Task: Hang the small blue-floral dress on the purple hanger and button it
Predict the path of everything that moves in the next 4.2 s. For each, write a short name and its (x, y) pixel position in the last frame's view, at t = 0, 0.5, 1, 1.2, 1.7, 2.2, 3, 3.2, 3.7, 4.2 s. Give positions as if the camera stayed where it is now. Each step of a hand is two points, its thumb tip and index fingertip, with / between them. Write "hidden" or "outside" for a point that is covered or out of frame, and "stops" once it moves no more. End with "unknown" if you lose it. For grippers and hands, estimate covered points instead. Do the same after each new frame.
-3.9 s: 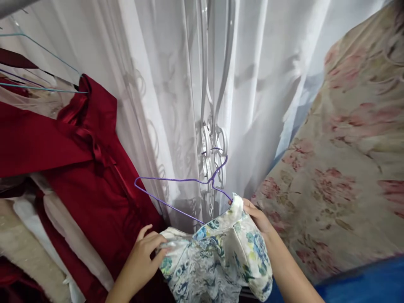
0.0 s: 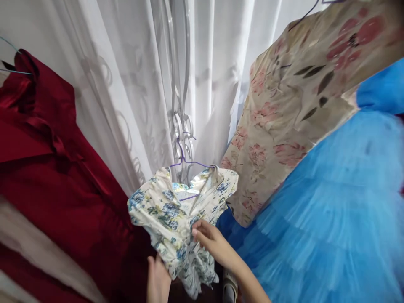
small blue-floral dress: (183, 227) (178, 228) (187, 223) (187, 220) (188, 220) (194, 207) (225, 257) (221, 228) (193, 213) (190, 212)
purple wire hanger: (184, 173) (184, 173) (184, 173) (184, 173) (184, 173) (184, 173) (184, 173) (184, 173) (179, 166) (181, 167)
left hand: (179, 252)/(181, 245) (154, 259)/(145, 254) (196, 241)/(197, 247) (194, 245)/(197, 251) (186, 180)/(189, 180) (145, 204)/(147, 209) (207, 250)/(206, 248) (193, 238)/(191, 241) (136, 216)/(137, 212) (146, 177)/(141, 164)
right hand: (193, 232)/(193, 235) (191, 225)/(196, 237) (194, 197)/(199, 211) (193, 178)/(192, 187) (190, 184)/(195, 192) (186, 215)/(193, 223) (242, 213)/(242, 219) (238, 173)/(233, 175) (209, 173)/(200, 172) (212, 171)/(207, 174)

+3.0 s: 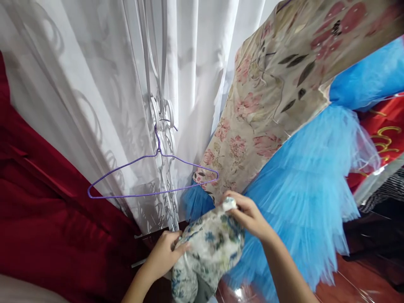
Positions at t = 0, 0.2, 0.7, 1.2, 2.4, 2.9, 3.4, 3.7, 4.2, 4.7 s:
small blue-floral dress: (207, 251) (204, 223) (174, 210) (170, 211) (143, 267) (180, 212) (162, 220) (159, 221) (161, 233) (164, 235)
purple wire hanger: (157, 168) (157, 168) (157, 166) (160, 163) (160, 200) (184, 153) (171, 165) stops
left hand: (189, 245)/(188, 242) (174, 236)/(173, 238) (107, 220)/(109, 215) (116, 174)/(109, 159) (199, 171)/(206, 180) (113, 203)/(131, 185) (142, 238)/(140, 239) (145, 244)/(142, 241) (144, 258)/(139, 246) (145, 256)/(142, 248)
right hand: (224, 206)/(223, 212) (221, 165)/(216, 167) (192, 166)/(182, 165) (195, 164)/(190, 167) (216, 199)/(214, 210) (235, 168)/(228, 174) (225, 193)/(225, 194) (171, 217)/(174, 223) (180, 224)/(182, 232) (185, 225)/(185, 230)

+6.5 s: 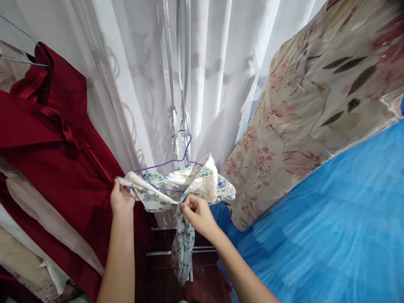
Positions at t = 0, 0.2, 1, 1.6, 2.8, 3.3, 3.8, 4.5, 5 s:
small blue-floral dress: (182, 202) (189, 215) (229, 239) (196, 214) (187, 231) (189, 236) (185, 221) (171, 213) (183, 206)
purple wire hanger: (182, 168) (182, 168) (182, 168) (185, 168) (170, 190) (181, 172) (176, 167) stops
left hand: (121, 176)/(124, 179) (142, 195)/(144, 201) (207, 238)/(201, 238) (134, 197)/(134, 196) (175, 163)/(174, 181) (210, 143)/(213, 160) (167, 233)/(173, 221) (156, 222)/(152, 214) (184, 227)/(186, 230)
right hand: (182, 206)/(188, 212) (186, 214)/(188, 220) (239, 187)/(246, 190) (216, 171)/(206, 165) (258, 251)/(221, 244) unknown

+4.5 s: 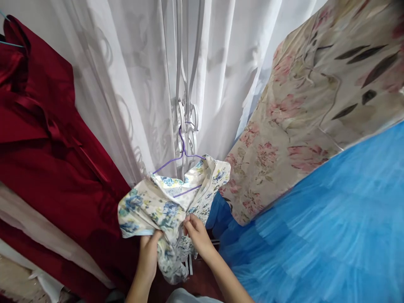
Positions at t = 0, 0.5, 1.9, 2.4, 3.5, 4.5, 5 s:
small blue-floral dress: (175, 214) (188, 206) (198, 209) (227, 256) (187, 208) (189, 223) (176, 263)
purple wire hanger: (183, 165) (183, 165) (183, 165) (183, 165) (175, 163) (161, 173) (204, 212)
left hand: (161, 225)/(156, 217) (190, 227)/(192, 231) (154, 202)/(155, 204) (221, 239)/(216, 221) (127, 193)/(131, 190) (149, 169)/(144, 180) (219, 181)/(228, 200)
right hand: (184, 219)/(187, 228) (192, 208)/(197, 218) (191, 221)/(194, 225) (224, 231)/(229, 239) (210, 171)/(200, 164) (219, 185)/(221, 196) (230, 212)/(235, 224)

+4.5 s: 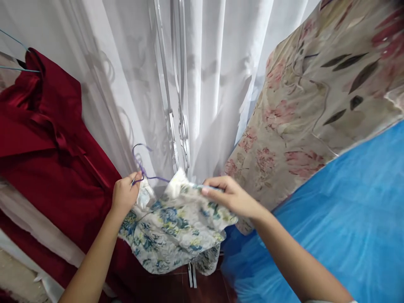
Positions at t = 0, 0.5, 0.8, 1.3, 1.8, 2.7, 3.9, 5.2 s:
small blue-floral dress: (177, 229) (164, 269) (200, 243) (184, 224) (175, 213) (193, 220) (179, 207) (203, 245)
purple wire hanger: (148, 180) (188, 218) (211, 184) (184, 172) stops
left hand: (144, 176)/(139, 186) (209, 188)/(218, 207) unknown
right hand: (204, 192)/(208, 202) (223, 219)/(229, 232) (259, 196)/(253, 201) (244, 195)/(241, 191) (180, 222)/(182, 232) (203, 240)/(206, 248) (193, 182)/(194, 187) (204, 248)/(203, 240)

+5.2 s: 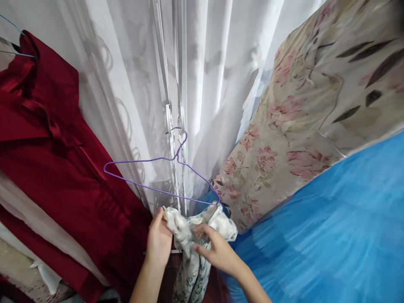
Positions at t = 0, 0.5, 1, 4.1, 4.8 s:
small blue-floral dress: (196, 242) (234, 271) (179, 229) (166, 216) (178, 234)
right hand: (196, 245)/(196, 237) (241, 221)/(244, 236) (205, 176)/(199, 176) (175, 234)/(176, 240) (184, 245)/(186, 252)

